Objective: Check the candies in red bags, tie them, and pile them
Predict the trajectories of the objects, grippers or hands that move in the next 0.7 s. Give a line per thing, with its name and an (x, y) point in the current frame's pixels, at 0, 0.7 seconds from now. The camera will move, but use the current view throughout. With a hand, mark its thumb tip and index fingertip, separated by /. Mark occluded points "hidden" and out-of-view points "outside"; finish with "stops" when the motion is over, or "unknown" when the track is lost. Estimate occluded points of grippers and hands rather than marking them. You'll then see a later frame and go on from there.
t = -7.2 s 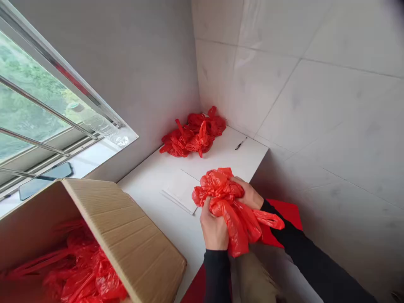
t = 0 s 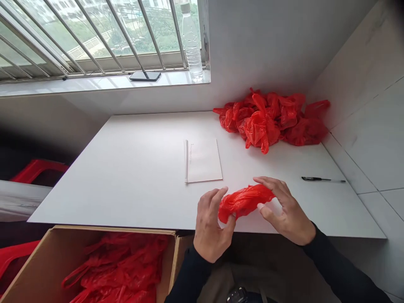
red plastic candy bag: (245, 201) (233, 202)
left hand: (228, 211)/(226, 193) (208, 200)/(212, 197)
right hand: (259, 201)/(254, 181) (264, 188)/(264, 189)

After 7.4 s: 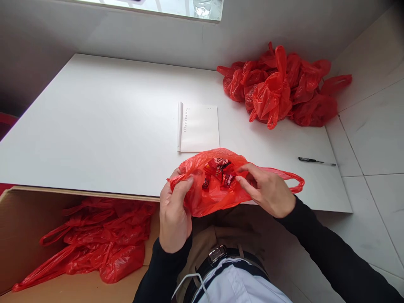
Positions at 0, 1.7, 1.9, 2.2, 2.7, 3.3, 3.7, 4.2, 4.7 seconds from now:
red plastic candy bag: (216, 181) (227, 182) (228, 182) (225, 178) (233, 172) (240, 169) (238, 171) (239, 172) (230, 176)
red polka-dot candy packet: hidden (241, 174) (241, 172) (236, 172) (238, 172) (232, 173) (232, 179) (233, 178) (230, 177)
left hand: (191, 176)/(192, 176) (207, 186)/(206, 186) (209, 183)/(210, 183) (204, 190)/(190, 164) (223, 178)/(220, 175) (224, 166)/(222, 183) (225, 169)/(219, 188) (216, 165)/(216, 174) (205, 169)/(207, 166)
right hand: (241, 177)/(239, 171) (243, 175)/(242, 172) (246, 176)/(243, 169) (245, 172)/(245, 171) (249, 170)/(249, 170) (232, 185)/(228, 190) (246, 175)/(245, 178) (249, 175)/(250, 178) (240, 176)/(244, 181)

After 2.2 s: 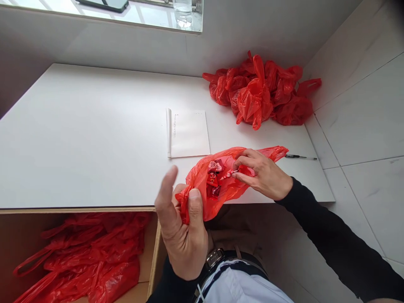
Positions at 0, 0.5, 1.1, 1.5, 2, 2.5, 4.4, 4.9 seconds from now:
red plastic candy bag: (216, 181) (222, 174) (229, 171) (227, 173) (228, 174) (221, 178) (222, 178) hidden
red polka-dot candy packet: (227, 174) (227, 174) (222, 175) (223, 181) (223, 180) (221, 180) (231, 173) hidden
left hand: (195, 194)/(179, 170) (213, 180)/(210, 178) (214, 169)/(213, 186) (215, 172)/(211, 191) (206, 169)/(207, 178) (195, 174)/(197, 170) (179, 185)/(173, 190) unknown
right hand: (235, 174)/(236, 172) (236, 171)/(238, 171) (222, 187)/(219, 193) (235, 176)/(235, 180) (238, 176)/(240, 179) (230, 177)/(235, 182) (286, 157)/(285, 154) unknown

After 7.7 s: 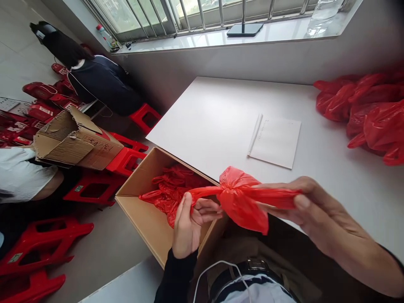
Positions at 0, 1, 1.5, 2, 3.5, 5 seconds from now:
red plastic candy bag: (384, 130) (384, 130) outside (341, 161) (299, 188) (291, 182)
right hand: (298, 203)/(277, 199) (264, 217)/(255, 218) outside (382, 158)/(384, 144) (338, 181)/(338, 195) (298, 189)/(295, 174)

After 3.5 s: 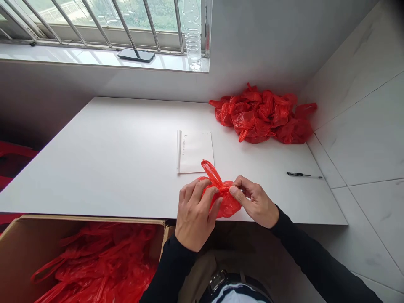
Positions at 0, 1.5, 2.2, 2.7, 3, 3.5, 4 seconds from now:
red plastic candy bag: (222, 197) (218, 193) (212, 197) (211, 199) (213, 192) stops
left hand: (215, 198)/(217, 193) (206, 204)/(201, 191) (196, 189)/(203, 186) (210, 196)/(209, 193) (196, 188)/(199, 186) (202, 193)/(201, 185) (197, 195)/(197, 188)
right hand: (233, 186)/(238, 196) (223, 197)/(218, 184) (229, 185)/(223, 181) (218, 196)/(214, 187) (229, 185)/(230, 181) (227, 188)/(226, 177) (225, 200)/(220, 188)

